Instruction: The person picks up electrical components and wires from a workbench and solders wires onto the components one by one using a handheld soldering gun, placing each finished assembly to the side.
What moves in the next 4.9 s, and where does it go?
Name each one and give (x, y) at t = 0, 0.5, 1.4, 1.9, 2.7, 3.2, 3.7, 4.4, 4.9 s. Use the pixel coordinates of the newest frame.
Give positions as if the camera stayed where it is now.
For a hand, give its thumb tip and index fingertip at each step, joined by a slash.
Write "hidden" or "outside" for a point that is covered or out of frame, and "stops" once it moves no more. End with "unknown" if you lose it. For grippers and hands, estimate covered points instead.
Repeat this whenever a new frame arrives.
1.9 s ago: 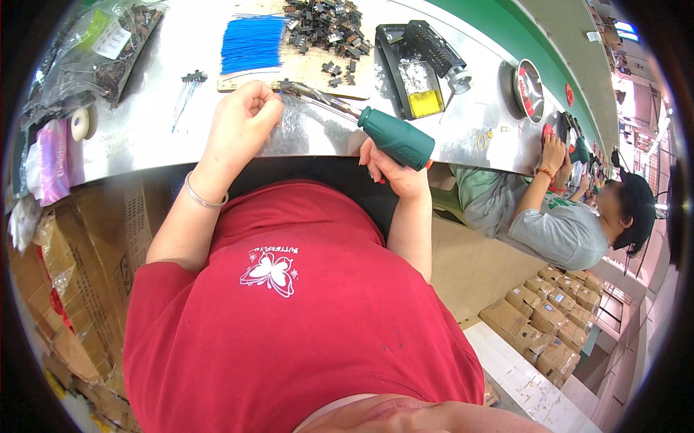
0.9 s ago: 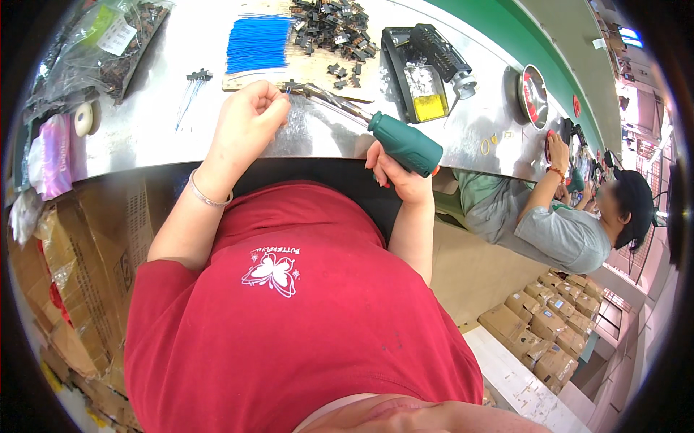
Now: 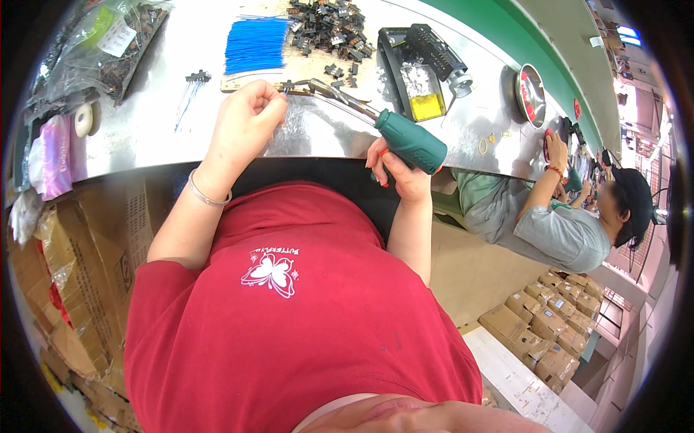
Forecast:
green soldering gun: (402, 137) (403, 137) (403, 135) (408, 132) (434, 128) (431, 128) (428, 129) stops
small black switch component: hidden hidden hidden hidden (331, 69) (291, 77) (287, 85) stops
left hand: (281, 98)/(281, 108) (284, 95)/(283, 105) (284, 96)/(283, 103) (226, 88)/(221, 88) (325, 76)/(329, 61) (279, 82)/(286, 70) (264, 81)/(270, 68) (265, 67)/(264, 61) (264, 65)/(262, 59)

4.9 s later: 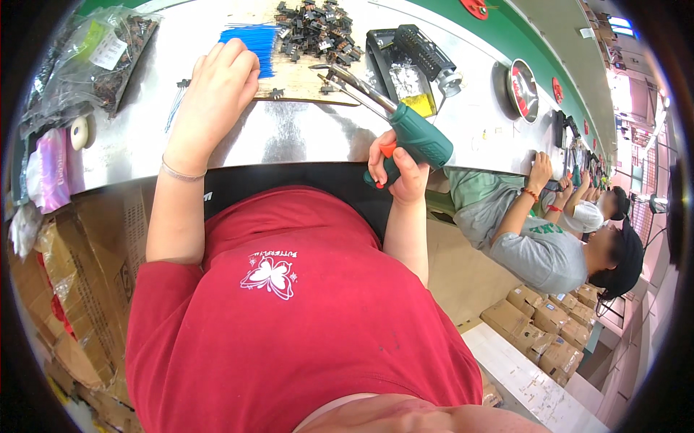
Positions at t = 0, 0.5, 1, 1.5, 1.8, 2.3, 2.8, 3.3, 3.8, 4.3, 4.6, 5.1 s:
green soldering gun: (413, 129) (410, 130) (399, 131) (403, 131) (403, 131) (386, 139) (382, 141) (389, 140) (383, 140) (382, 141) (379, 140) (386, 139)
left hand: (253, 73)/(251, 68) (252, 78)/(250, 75) (269, 110)/(266, 113) (262, 102)/(261, 101) (261, 105)/(260, 107) (267, 101)/(264, 113) (268, 103)/(265, 112) (268, 101)/(266, 111) stops
right hand: (402, 150)/(383, 140) (397, 151)/(381, 140) (385, 152)/(372, 135) (387, 151)/(375, 135) (386, 152)/(374, 138) (367, 159)/(363, 133) (363, 161)/(357, 138) (366, 161)/(361, 134) (363, 158)/(359, 143) (361, 158)/(359, 140) stops

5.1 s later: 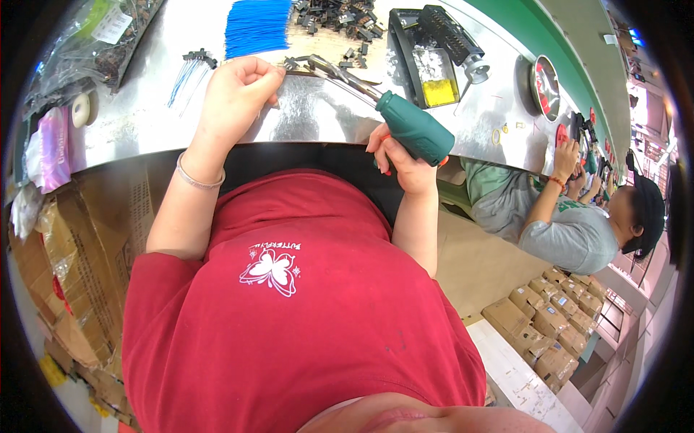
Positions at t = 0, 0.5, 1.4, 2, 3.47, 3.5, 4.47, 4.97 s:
green soldering gun: (406, 122) (410, 118) (428, 112) (427, 113) (444, 115) (444, 115) (439, 113) (437, 112)
small black switch component: hidden hidden hidden hidden (323, 60) (315, 59) (290, 66) (291, 65)
left hand: (281, 71)/(279, 81) (282, 68)/(279, 80) (280, 70)/(280, 81) (280, 74)/(280, 81) (323, 66)/(310, 58) (316, 66)/(302, 58) (285, 72)/(289, 57) (263, 50)/(264, 37)
right hand: (381, 140)/(378, 118) (387, 137)/(381, 122) (412, 135)/(395, 122) (413, 136)/(395, 121) (432, 135)/(412, 119) (432, 135)/(412, 119) unknown

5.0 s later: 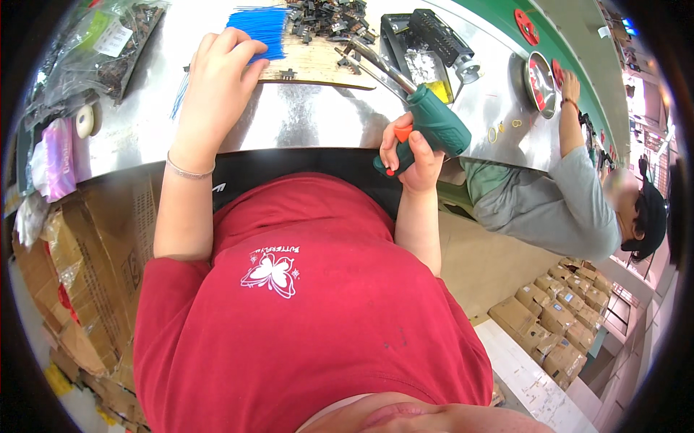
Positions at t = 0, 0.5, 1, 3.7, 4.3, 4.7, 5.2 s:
green soldering gun: (430, 114) (429, 114) (417, 118) (401, 126) (396, 126) (405, 125) (411, 121)
thin blue wire: hidden hidden (275, 68) (285, 87) stops
left hand: (261, 60)/(261, 48) (261, 55)/(261, 49) (269, 71)/(265, 72) (282, 85)/(279, 94) stops
right hand: (418, 134)/(400, 121) (417, 135)/(398, 121) (402, 138)/(386, 122) (381, 145)/(375, 128) (378, 145)/(375, 138) (385, 145)/(380, 123) (394, 142)/(382, 127)

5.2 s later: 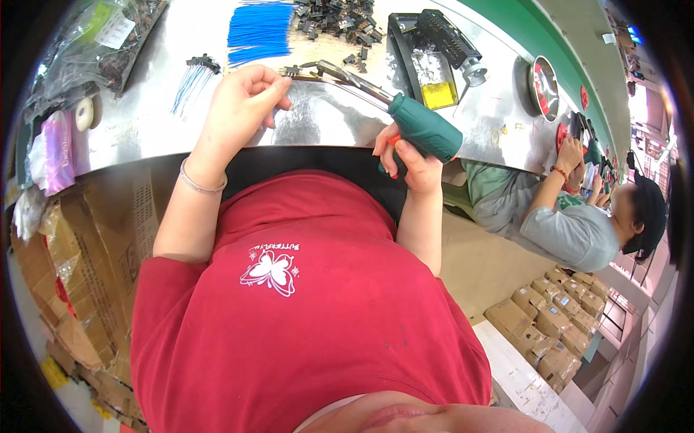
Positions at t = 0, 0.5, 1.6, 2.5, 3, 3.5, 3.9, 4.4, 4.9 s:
green soldering gun: (415, 122) (421, 120) (418, 119) (416, 117) (422, 117) (421, 118) (429, 117) (446, 116) (451, 117)
small black switch component: (291, 71) (195, 58) hidden hidden hidden hidden hidden hidden hidden
thin blue wire: (287, 82) (191, 79) hidden hidden hidden hidden hidden hidden hidden
left hand: (288, 80)/(287, 89) (189, 71)/(182, 71) outside/(516, 425) (461, 382)/(510, 321) (494, 376)/(534, 329) (496, 379)/(526, 347) (443, 314)/(464, 286) (319, 167)/(333, 156) (332, 66)/(344, 60)
right hand: (398, 143)/(386, 127) (404, 144)/(390, 131) (404, 140)/(393, 127) (400, 136)/(387, 127) (407, 139)/(394, 128) (405, 139)/(395, 130) (417, 137)/(399, 128) (438, 135)/(413, 124) (441, 137)/(418, 122)

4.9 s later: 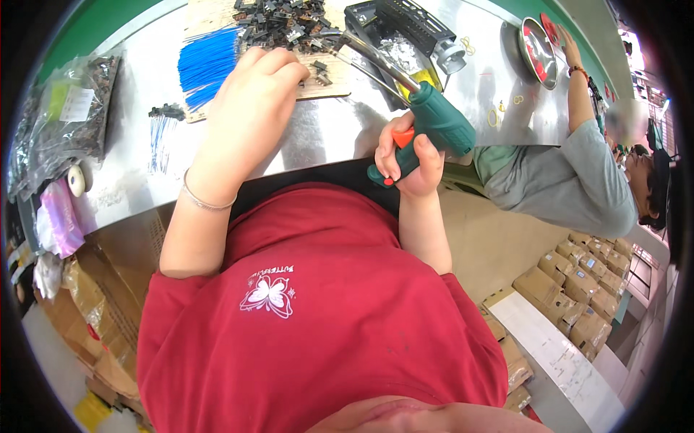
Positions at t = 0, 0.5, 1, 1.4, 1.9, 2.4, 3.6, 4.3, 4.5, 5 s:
green soldering gun: (435, 113) (434, 113) (433, 111) (429, 108) (422, 109) (419, 111) (389, 136) stops
small black switch component: hidden (284, 91) (250, 99) stops
thin blue wire: hidden hidden hidden hidden hidden (231, 88) hidden (255, 111) stops
left hand: (292, 84)/(303, 75) (280, 97)/(284, 83) (241, 101)/(243, 90) (223, 87)/(220, 81) stops
right hand: (427, 137)/(398, 125) (427, 138)/(398, 125) (427, 136)/(398, 124) (425, 134)/(395, 124) (417, 137)/(390, 124) (411, 139)/(386, 126) (374, 161)/(367, 149) (374, 161)/(360, 135) stops

